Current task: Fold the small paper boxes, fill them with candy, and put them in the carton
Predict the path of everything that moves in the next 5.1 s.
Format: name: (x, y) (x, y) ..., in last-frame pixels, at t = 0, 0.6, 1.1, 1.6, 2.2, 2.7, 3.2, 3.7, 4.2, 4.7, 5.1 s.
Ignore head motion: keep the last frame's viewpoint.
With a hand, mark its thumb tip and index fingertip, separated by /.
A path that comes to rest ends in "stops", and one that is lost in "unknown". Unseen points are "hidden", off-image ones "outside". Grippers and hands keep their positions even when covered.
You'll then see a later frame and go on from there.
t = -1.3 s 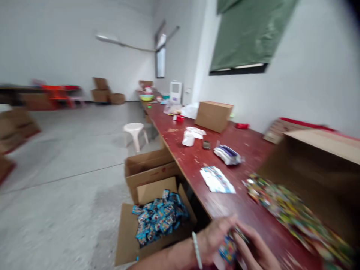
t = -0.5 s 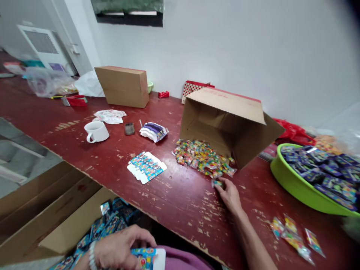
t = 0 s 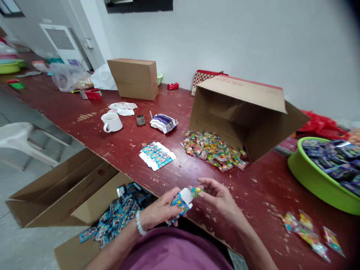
small blue printed paper box: (179, 205) (182, 218) (178, 215) (178, 214) (179, 210) (170, 205) hidden hidden hidden hidden hidden
small blue printed paper box: hidden hidden hidden hidden hidden hidden (163, 160) (162, 154) (166, 222) (167, 206) (173, 198)
left hand: (183, 212)/(186, 203) (188, 224)/(194, 207) (181, 193)/(188, 190) (180, 192)/(184, 182) (177, 185)/(191, 188) (173, 185)/(178, 179) (128, 198)/(131, 194) (130, 192)/(131, 186) (174, 226)/(180, 230) (182, 206)/(181, 206) (175, 197)/(167, 180)
right hand: (199, 193)/(198, 182) (194, 203)/(192, 199) (192, 206)/(188, 208) (189, 200)/(187, 202) (185, 197)/(187, 202) (170, 219)/(173, 188) (161, 173)/(166, 159) (167, 159)/(172, 156) (174, 198)/(171, 196) (173, 197)/(169, 193) (180, 186)/(181, 176)

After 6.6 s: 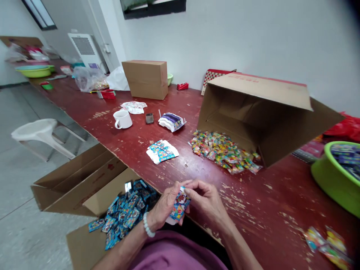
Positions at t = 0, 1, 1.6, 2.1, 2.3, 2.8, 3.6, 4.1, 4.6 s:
small blue printed paper box: (179, 205) (149, 236) (180, 203) (180, 201) (179, 200) (179, 202) (173, 205) (173, 205) (176, 205)
colorful wrapped candy packet: hidden (223, 172) (184, 195) (185, 196) (186, 197) hidden hidden hidden hidden
left hand: (179, 182)/(191, 183) (151, 242)/(155, 229) (183, 211)/(187, 200) (183, 209)/(186, 198) (185, 204)/(187, 197) (186, 206)/(187, 193) (177, 186)/(182, 178) (176, 185)/(181, 177) (173, 179)/(184, 177)
right hand: (185, 189)/(185, 194) (226, 172)/(222, 171) (191, 192)/(184, 188) (192, 190)/(188, 193) (192, 190)/(189, 196) (188, 194)/(185, 197) (185, 198)/(180, 198) (184, 191)/(187, 182) (184, 193)/(182, 189)

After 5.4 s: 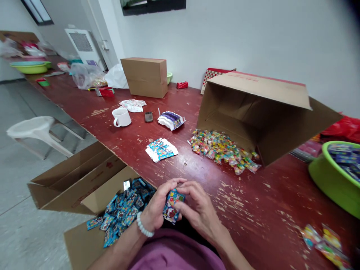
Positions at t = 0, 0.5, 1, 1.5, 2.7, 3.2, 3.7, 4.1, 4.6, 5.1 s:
small blue printed paper box: hidden hidden (165, 153) (167, 151) (180, 165) (192, 174) (186, 195) (187, 202) (183, 197) (188, 193)
left hand: (177, 182)/(185, 179) (172, 176)/(179, 177) (127, 196)/(127, 195) (168, 156)/(163, 146) (181, 169)/(179, 161) (204, 190)/(192, 172) (177, 201)/(186, 193) (191, 206)/(201, 210) (195, 208)/(197, 212) (190, 191)/(182, 174)
right hand: (175, 206)/(176, 194) (173, 211)/(170, 184) (173, 198)/(181, 173) (187, 190)/(186, 179) (185, 175)/(186, 167) (207, 183)/(210, 174) (206, 185)/(207, 177) (196, 190)/(196, 180) (191, 192)/(189, 178) (196, 183)/(199, 174)

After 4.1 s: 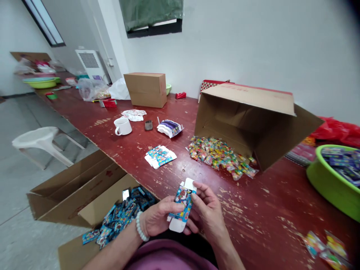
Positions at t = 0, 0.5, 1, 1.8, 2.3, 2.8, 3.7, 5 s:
small blue printed paper box: (182, 205) (178, 200) (183, 196) (178, 207) (179, 206) (181, 207) (175, 190) (186, 205)
colorful wrapped candy packet: hidden hidden hidden hidden hidden hidden (232, 180) (197, 198)
left hand: (187, 210)/(197, 214) (190, 212)/(192, 216) (186, 196)/(179, 179) (184, 189)/(179, 183) (180, 183)/(193, 189) (183, 185)/(194, 188) (179, 186)/(175, 177) (186, 218)/(193, 204)
right hand: (191, 194)/(192, 185) (187, 196)/(186, 183) (191, 188)/(195, 179) (189, 191)/(189, 192) (186, 192)/(186, 194) (189, 194)/(187, 199) (231, 183)/(230, 176) (201, 204)/(193, 190)

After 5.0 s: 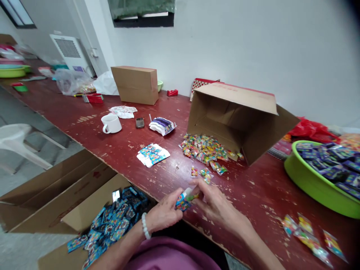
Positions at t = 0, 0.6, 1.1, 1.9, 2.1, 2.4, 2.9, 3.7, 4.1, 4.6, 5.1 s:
small blue printed paper box: (182, 202) (178, 207) (175, 202) (174, 203) (171, 205) (165, 201) hidden hidden hidden hidden hidden
small blue printed paper box: hidden hidden hidden hidden hidden hidden (156, 156) (158, 157) (174, 188) (172, 196) (178, 196)
left hand: (182, 214)/(189, 200) (183, 192)/(189, 192) (178, 185)/(183, 189) (173, 178)/(189, 183) (176, 184)/(184, 184) (168, 182)/(173, 181) (128, 190)/(129, 187) (159, 164)/(152, 156) (175, 197)/(174, 190) (180, 213)/(181, 216) (180, 196)/(176, 186)
right hand: (197, 199)/(189, 187) (194, 192)/(189, 186) (182, 192)/(183, 187) (180, 188)/(180, 193) (176, 202)/(175, 196) (164, 214)/(165, 188) (173, 196)/(172, 185) (177, 188)/(177, 183) (183, 181)/(182, 180) (177, 193)/(173, 184) (182, 186)/(184, 176)

